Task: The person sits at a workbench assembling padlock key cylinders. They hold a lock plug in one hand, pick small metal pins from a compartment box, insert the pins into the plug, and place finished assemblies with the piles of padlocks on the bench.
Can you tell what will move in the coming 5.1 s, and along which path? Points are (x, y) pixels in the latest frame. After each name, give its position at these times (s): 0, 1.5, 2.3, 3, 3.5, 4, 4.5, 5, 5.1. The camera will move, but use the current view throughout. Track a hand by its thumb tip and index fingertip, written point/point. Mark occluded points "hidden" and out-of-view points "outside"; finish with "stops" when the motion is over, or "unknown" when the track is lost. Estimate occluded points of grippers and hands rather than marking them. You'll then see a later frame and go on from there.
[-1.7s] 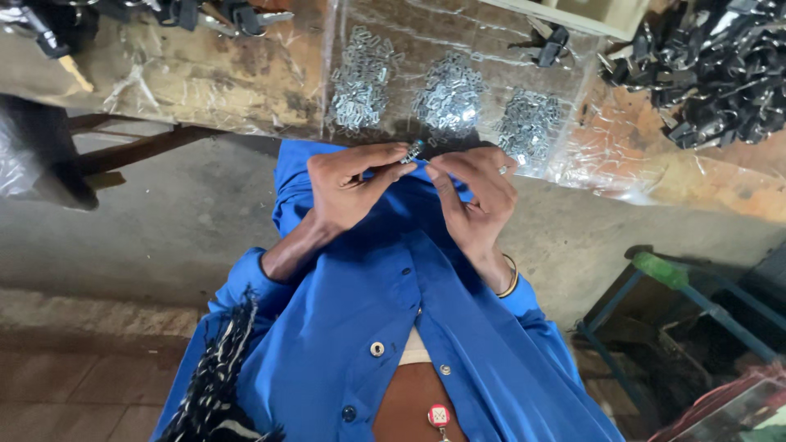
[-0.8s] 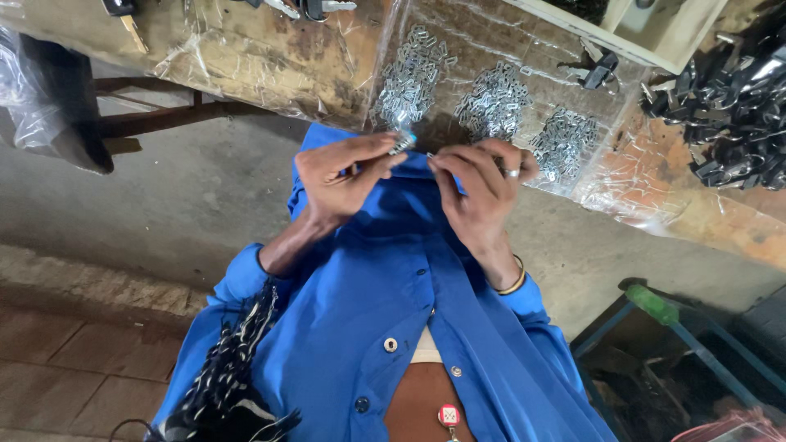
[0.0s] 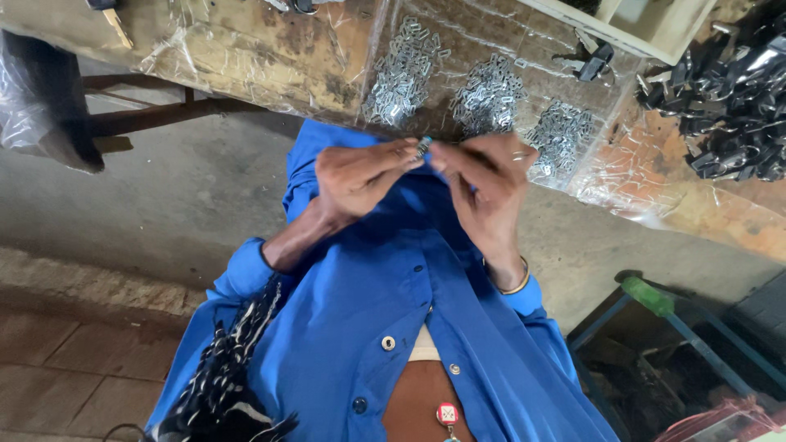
metal lock plug with blue end: (421, 146) (455, 173) (451, 155) hidden hidden hidden hidden hidden hidden
black-headed keys on a ring: (591, 60) hidden (514, 163) hidden hidden hidden hidden hidden hidden
black-headed keys on a ring: hidden hidden hidden hidden (676, 113) (586, 66) (590, 59) stops
left hand: (408, 160)/(409, 151) (448, 181)/(457, 163) (447, 161)/(452, 144) (429, 231)/(447, 200) (493, 55)/(499, 16) outside outside outside outside
right hand: (435, 160)/(442, 140) (536, 102)/(558, 93) (499, 167)/(512, 150) outside (728, 101)/(734, 101) (590, 80)/(613, 63) outside outside outside

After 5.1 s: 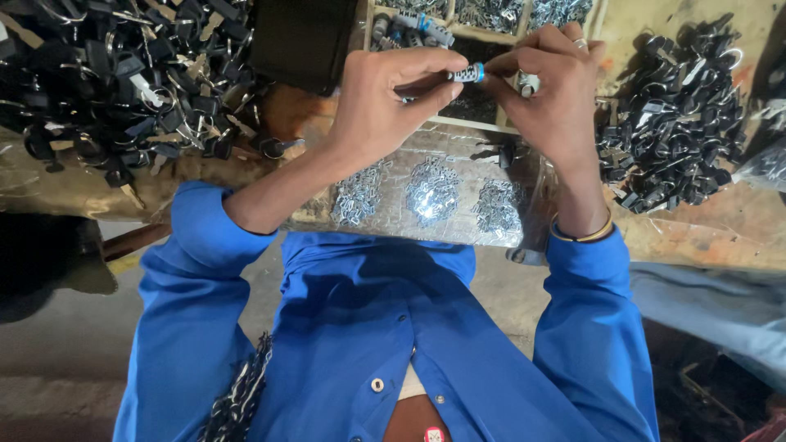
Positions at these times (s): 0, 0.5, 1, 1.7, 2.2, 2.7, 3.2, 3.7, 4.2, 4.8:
left hand: (454, 87)/(461, 58) (458, 92)/(455, 69) (453, 89)/(449, 70) (452, 92)/(450, 71) (451, 92)/(449, 70) (450, 91)/(448, 69) (451, 92)/(450, 70) stops
right hand: (491, 85)/(496, 75) (482, 76)/(475, 68) (473, 74)/(476, 61) (466, 82)/(472, 70) (462, 78)/(463, 66) (490, 57)/(494, 50) (484, 74)/(491, 64) (465, 82)/(472, 75) (492, 65)/(494, 44) (473, 82)/(471, 79)

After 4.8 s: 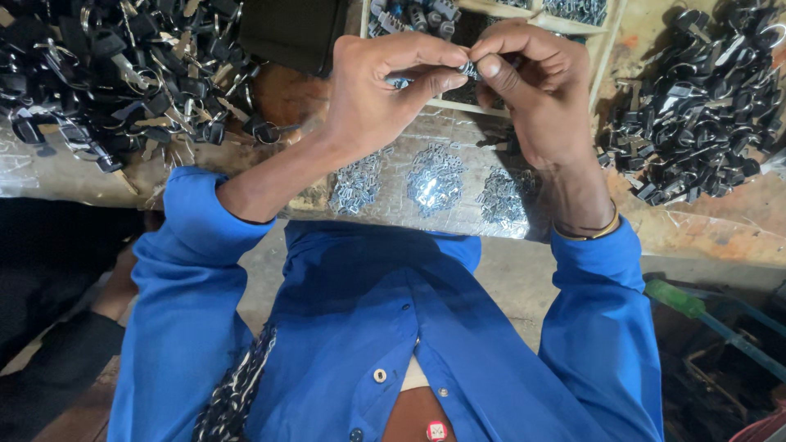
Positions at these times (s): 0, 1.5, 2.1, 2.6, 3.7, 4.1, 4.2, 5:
metal lock plug with blue end: (469, 69) (467, 68) (466, 65) (469, 56) (470, 62) (469, 57) (471, 68) (392, 245)
left hand: (455, 75)/(460, 54) (453, 73)/(458, 57) (451, 70)/(458, 53) (447, 64)/(450, 49) (449, 68)/(453, 53) (451, 69)/(452, 51) (449, 78)/(448, 58) (385, 253)/(383, 238)
right hand: (482, 63)/(479, 60) (485, 72)/(481, 56) (483, 71)/(481, 55) (493, 70)/(498, 60) (524, 46)/(516, 28) (522, 157)/(528, 148) (519, 164)/(522, 156) (443, 246)/(453, 241)

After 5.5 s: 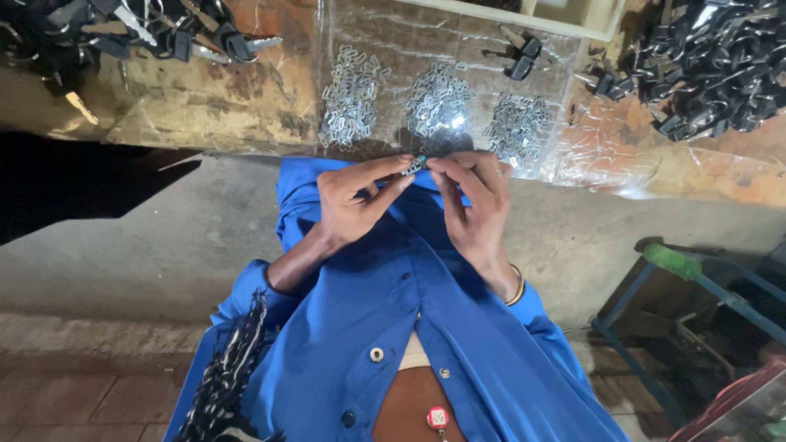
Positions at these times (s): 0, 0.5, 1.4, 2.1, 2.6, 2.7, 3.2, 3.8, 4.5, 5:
metal lock plug with blue end: (414, 166) (415, 164) (416, 163) (422, 169) (419, 166) (420, 166) (439, 189) (439, 189) (406, 165) (406, 161)
left hand: (405, 180)/(404, 160) (406, 182)/(406, 164) (406, 180)/(403, 161) (413, 183)/(410, 168) (411, 181)/(408, 163) (411, 182)/(409, 163) (421, 200)/(429, 191) (426, 202)/(428, 187) (394, 179)/(393, 165) (399, 176)/(394, 158)
right hand: (434, 174)/(434, 164) (426, 173)/(434, 166) (435, 172)/(440, 169) (458, 167)/(466, 148) (439, 187)/(441, 178) (437, 180)/(439, 172) (446, 203)/(455, 194) (472, 189)/(486, 175) (458, 186)/(496, 155) (441, 183)/(443, 175)

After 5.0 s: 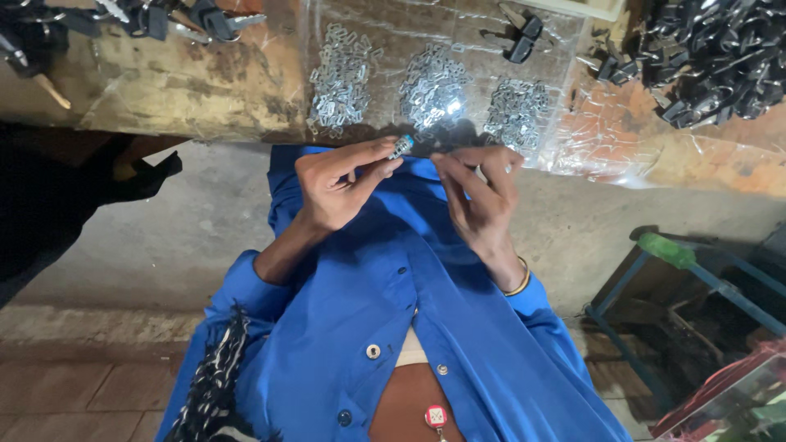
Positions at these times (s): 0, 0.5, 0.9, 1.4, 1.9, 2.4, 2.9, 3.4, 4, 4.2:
black-headed keys on a ring: (522, 38) (522, 38) (522, 38) (522, 38) (522, 38) (522, 38) (522, 38) (522, 38) (464, 145) (446, 146)
metal lock plug with blue end: (400, 147) (398, 145) (329, 134) (388, 150) (393, 161) (390, 151) (394, 150) (405, 175) (408, 156) (408, 152)
left hand: (393, 163)/(387, 144) (379, 163)/(381, 151) (321, 155)/(313, 139) (375, 168)/(375, 149) (374, 177)/(378, 162) (378, 169)/(377, 149) (378, 169)/(381, 155) (397, 180)/(402, 164) (402, 163)/(397, 142) (401, 162)/(398, 145)
right hand: (437, 170)/(438, 162) (396, 162)/(408, 153) (367, 162)/(364, 147) (401, 164)/(406, 158) (405, 170)/(404, 158) (433, 154)/(433, 149) (393, 168)/(409, 160) (460, 111)/(472, 95) (461, 155)/(470, 132) (430, 158)/(439, 140)

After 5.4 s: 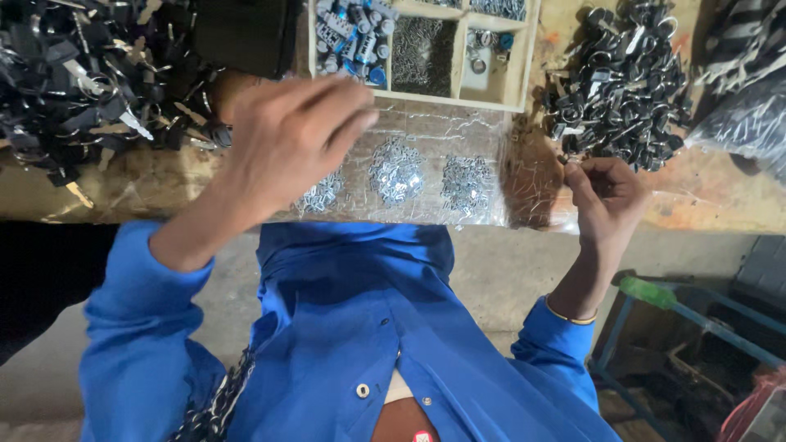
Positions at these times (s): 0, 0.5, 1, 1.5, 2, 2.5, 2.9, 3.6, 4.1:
black-headed keys on a ring: (572, 161) (461, 137) (464, 128) stops
metal lock plug with blue end: hidden hidden outside (423, 21) (411, 8) (407, 23) (411, 13) (407, 20) (405, 25)
left hand: (373, 120)/(364, 104) (389, 32)/(380, 9) (401, 5)/outside (412, 35)/(417, 11) (399, 28)/outside (404, 37)/(402, 14) (402, 31)/(400, 9) (403, 35)/(401, 12) (402, 38)/(399, 12)
right hand: (571, 167)/(576, 167) (454, 151)/(470, 142) (445, 89)/(449, 73) (443, 42)/(450, 36) (436, 30)/(440, 17) (425, 20)/(418, 10) (438, 0)/outside (427, 21)/(426, 6) (420, 22)/(421, 11)

